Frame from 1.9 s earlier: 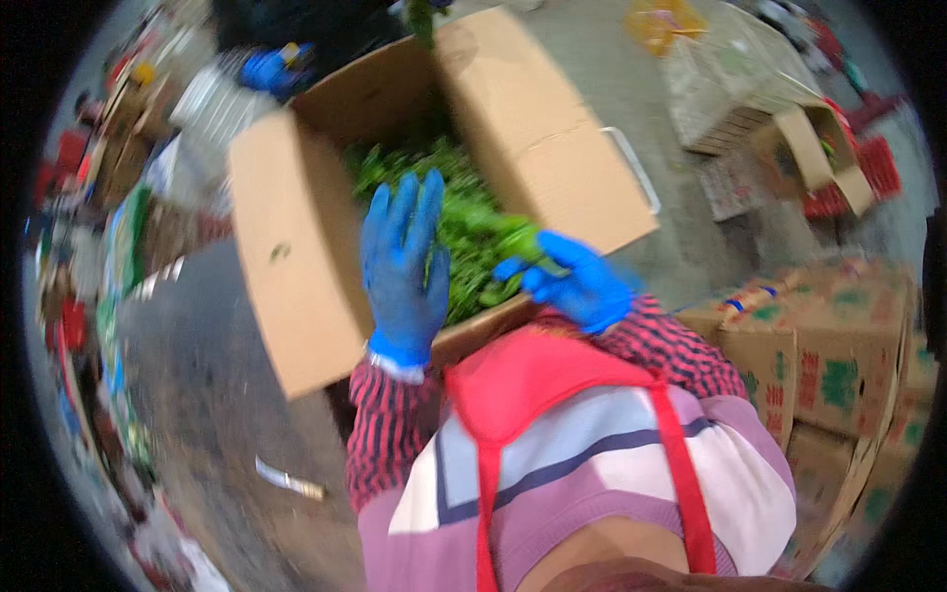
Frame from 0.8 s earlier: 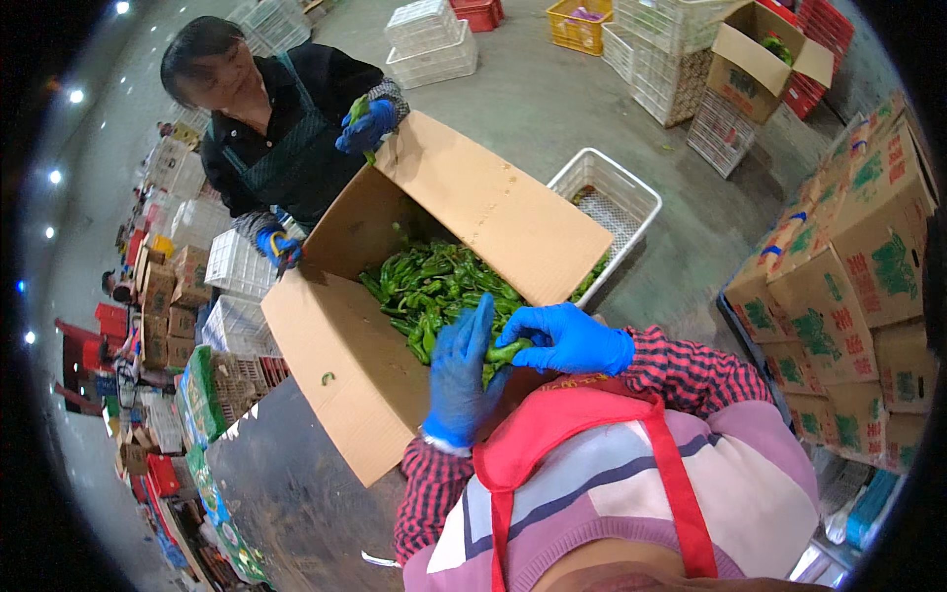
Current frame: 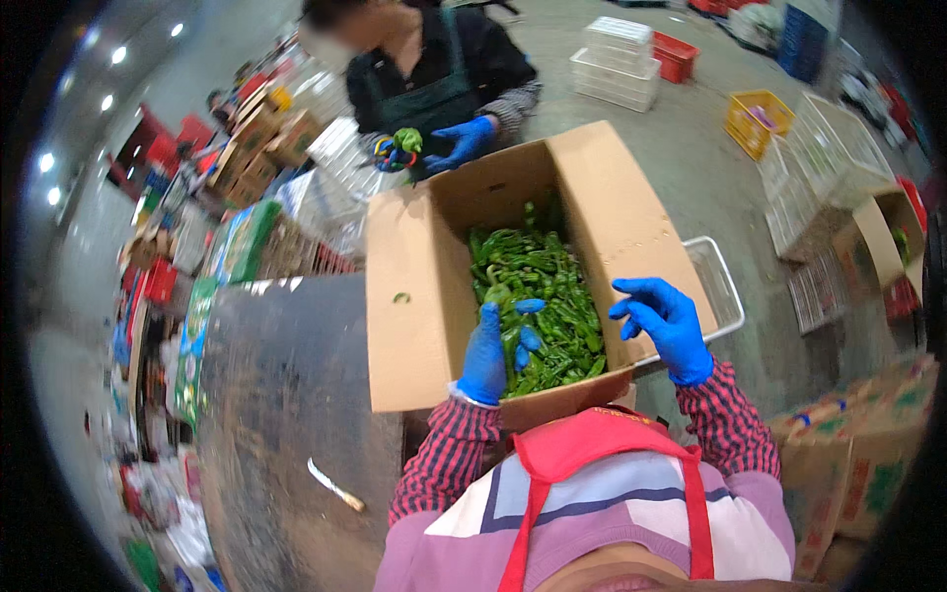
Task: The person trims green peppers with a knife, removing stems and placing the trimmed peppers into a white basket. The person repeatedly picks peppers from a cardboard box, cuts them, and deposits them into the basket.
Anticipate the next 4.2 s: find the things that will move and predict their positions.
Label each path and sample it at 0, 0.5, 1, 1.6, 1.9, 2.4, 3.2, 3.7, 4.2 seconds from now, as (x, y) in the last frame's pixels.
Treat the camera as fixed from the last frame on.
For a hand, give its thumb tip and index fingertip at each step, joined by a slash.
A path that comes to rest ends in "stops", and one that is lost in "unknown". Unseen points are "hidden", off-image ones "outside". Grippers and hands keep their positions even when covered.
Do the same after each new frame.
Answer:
green pepper: (505, 318) (497, 335) (510, 348) (590, 291) (654, 273) (731, 288) (761, 288) (725, 333) (552, 412)
left hand: (493, 302)/(533, 305) (491, 325)/(497, 295) (488, 315)/(516, 308) (589, 268)/(587, 250) (665, 257)/(638, 232) (739, 263)/(716, 240) (765, 317)/(748, 283) (730, 347)/(720, 337) (527, 429)/(541, 381)
right hand: (632, 304)/(618, 284) (640, 248)/(623, 227) (680, 98)/(681, 76) (785, 289)/(789, 272) (730, 324)/(727, 313) (736, 297)/(727, 283) (786, 261)/(779, 260) (746, 284)/(731, 287) (668, 331)/(647, 330)

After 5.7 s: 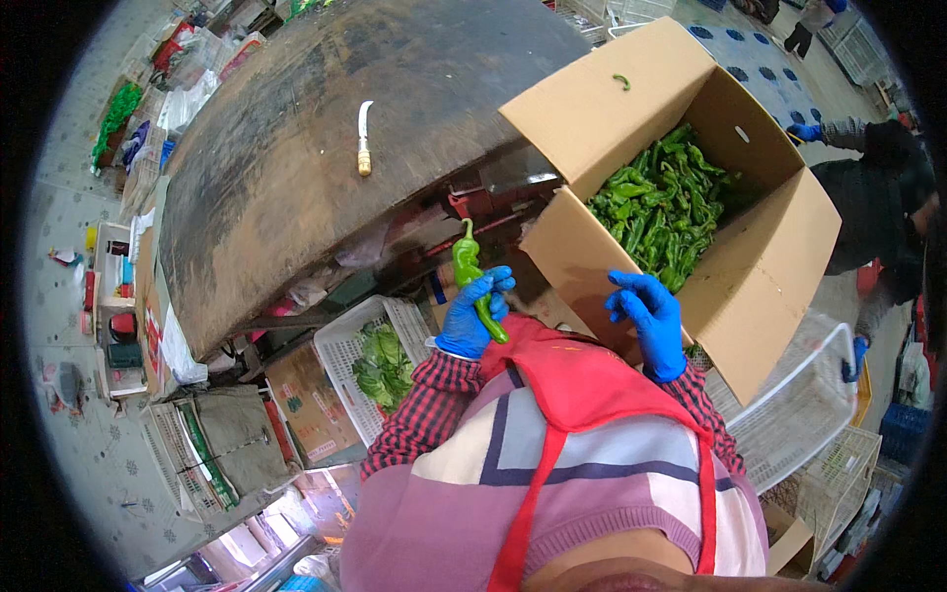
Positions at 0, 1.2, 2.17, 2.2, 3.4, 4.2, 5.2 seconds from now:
curved knife with wooden handle: (364, 141) (488, 156) (748, 384) (751, 387) (805, 415) (760, 321) (764, 300)
green pepper: (473, 281) (415, 196) (656, 285) (653, 292) (780, 334) stops
left hand: (485, 279)/(504, 266) (390, 166)/(424, 163) (705, 343)/(729, 319) (704, 351)/(724, 328) (615, 305)/(645, 283) (648, 268)/(662, 272) (714, 237)/(715, 262)
right hand: (624, 295)/(616, 278) (478, 171)/(484, 143) (716, 371)/(731, 361) (720, 373)/(736, 360) (776, 395)/(780, 384) (726, 316)/(727, 312) (728, 291)/(726, 281)

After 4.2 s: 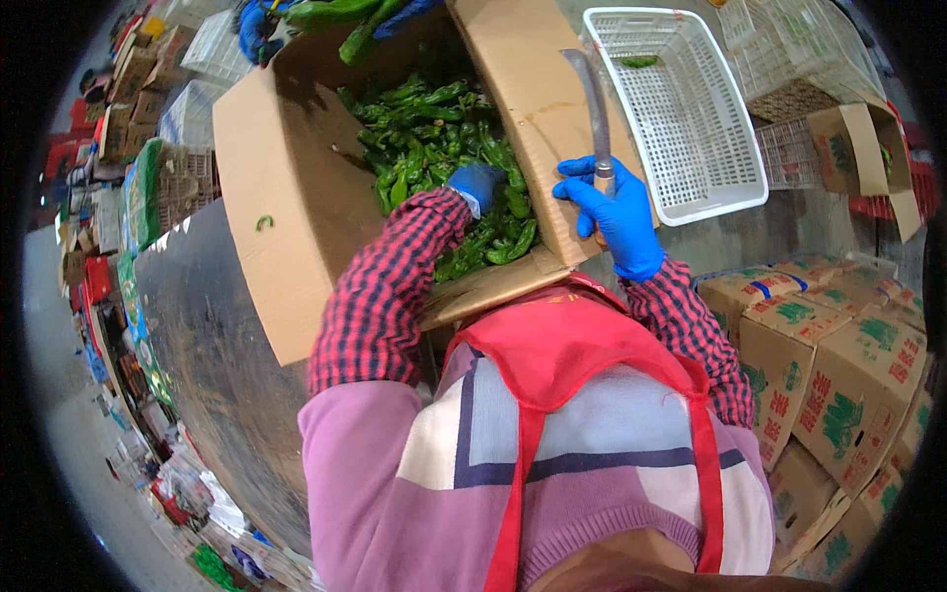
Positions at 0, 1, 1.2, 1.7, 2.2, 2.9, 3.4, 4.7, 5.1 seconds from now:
curved knife with wooden handle: (601, 141) (567, 150) (577, 161) (581, 190) (591, 189) (589, 192) (784, 173) (660, 173) (636, 168)
green pepper: hidden (481, 225) (475, 230) (477, 237) (487, 235) (500, 233) (706, 126) hidden hidden
green pepper: hidden hidden hidden hidden hidden hidden hidden (451, 179) (441, 162)
left hand: (492, 194)/(504, 175) (427, 246)/(482, 201) (406, 250)/(468, 204) (455, 249)/(461, 203) (430, 217)/(465, 235) (447, 215)/(479, 224) (462, 200)/(465, 196) (412, 229)/(410, 177) (389, 237)/(405, 200)
right hand: (569, 186)/(568, 172) (527, 201)/(518, 185) (532, 221)/(519, 193) (533, 246)/(521, 206) (542, 232)/(531, 205) (546, 245)/(529, 206) (739, 166)/(745, 141) (616, 199)/(609, 182) (591, 202)/(584, 179)

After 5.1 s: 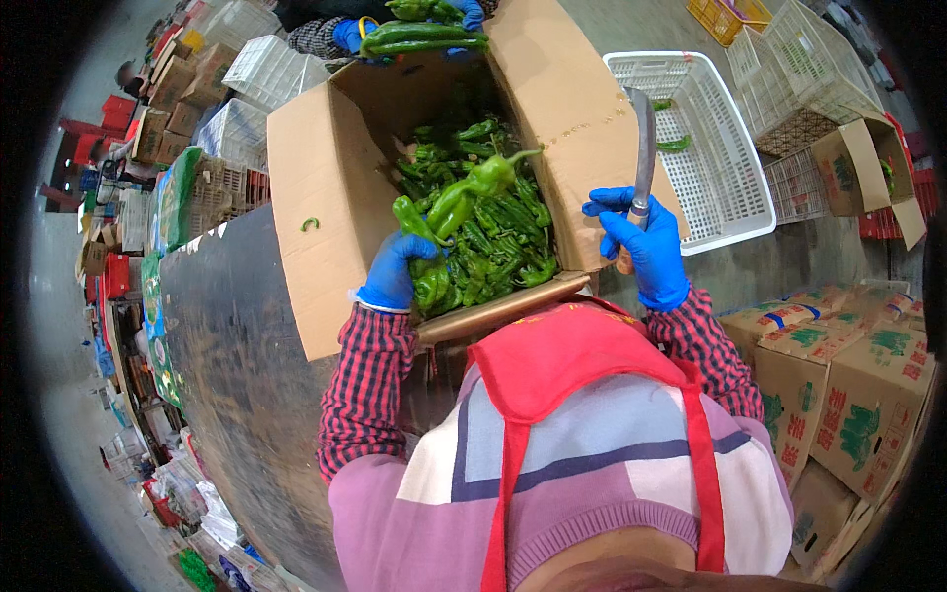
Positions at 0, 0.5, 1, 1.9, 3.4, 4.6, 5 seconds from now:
curved knife with wooden handle: (644, 184) (619, 174) (635, 134) (778, 140) (573, 184) (583, 205) (620, 199)
green pepper: (473, 188) (494, 189) (535, 165) (701, 220) stops
green pepper: (422, 252) (432, 268) (438, 249) (483, 240) (476, 231) (502, 227) (550, 209)
left hand: (426, 245)/(441, 217) (427, 254)/(484, 225) (416, 200)/(472, 194) (447, 212)/(468, 198) (463, 225)/(486, 204) (494, 236)/(514, 209) (502, 214)/(527, 220)
right hand: (606, 214)/(600, 196) (581, 203)/(579, 168) (598, 143)/(578, 141) (743, 135)/(755, 117) (541, 231)/(537, 218) (560, 229)/(545, 230) (598, 232)/(593, 220)

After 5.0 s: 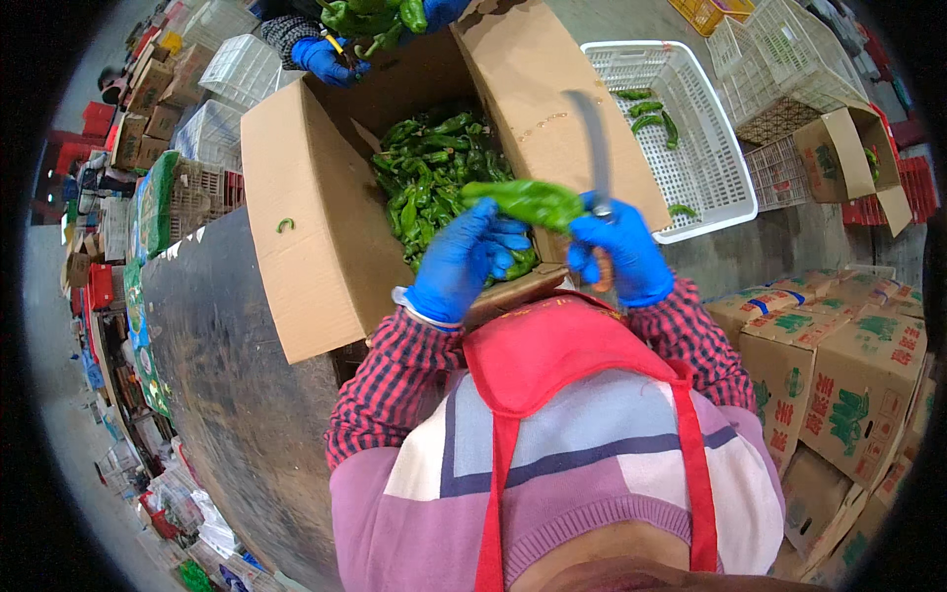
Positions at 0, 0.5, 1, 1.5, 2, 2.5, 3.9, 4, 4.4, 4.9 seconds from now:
curved knife with wooden handle: (601, 189) (735, 174) (728, 210) (669, 199) (550, 197) (545, 202) (768, 134) (769, 143) (728, 202) (740, 203)
green pepper: hidden hidden hidden (492, 203) (483, 206) (462, 236) (683, 139) (700, 126) hidden hidden
left hand: (480, 208)/(505, 214) (439, 237)/(443, 234) (459, 266)/(448, 265) (435, 180)/(457, 176) (401, 197)/(441, 193) (451, 225)/(456, 182) (443, 201)/(462, 203) (456, 195)/(464, 192) (507, 212)/(513, 189) (456, 221)/(457, 196)
right hand: (579, 224)/(573, 212) (701, 179)/(705, 162) (693, 220)/(694, 209) (616, 229)/(611, 202) (523, 220)/(506, 220) (521, 235)/(515, 227) (729, 139)/(728, 125) (737, 146)/(745, 131) (697, 215)/(700, 195) (706, 206)/(713, 187)

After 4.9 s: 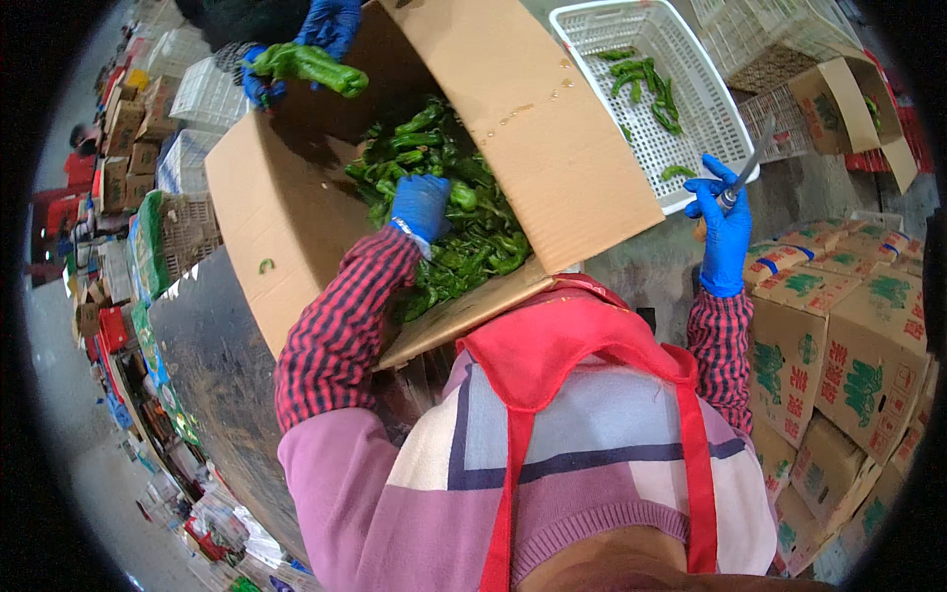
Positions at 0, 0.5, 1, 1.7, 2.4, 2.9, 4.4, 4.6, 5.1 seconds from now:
curved knife with wooden handle: (740, 181) (600, 151) (453, 148) (513, 129) (503, 147) (504, 153) (513, 203) stops
green pepper: (460, 194) (405, 216) (428, 228) (461, 216) (470, 232) (472, 233) (485, 248) (483, 241) (482, 250)
green pepper: hidden (368, 208) (390, 208) (386, 236) (395, 242) (404, 227) (417, 248) (399, 243) (387, 247)
left hand: (440, 221)/(437, 195) (419, 250)/(413, 215) (405, 232)/(423, 204) (373, 226)/(399, 197) (362, 225)/(390, 190) (371, 218)/(386, 198) (382, 213)/(401, 205) (361, 215)/(399, 201) (361, 217)/(402, 205)
right hand: (702, 186)/(708, 163) (548, 209)/(544, 172) (422, 206)/(421, 173) (474, 166)/(462, 151) (464, 187)/(473, 176) (471, 198)/(477, 178) (485, 253)/(487, 210) stops

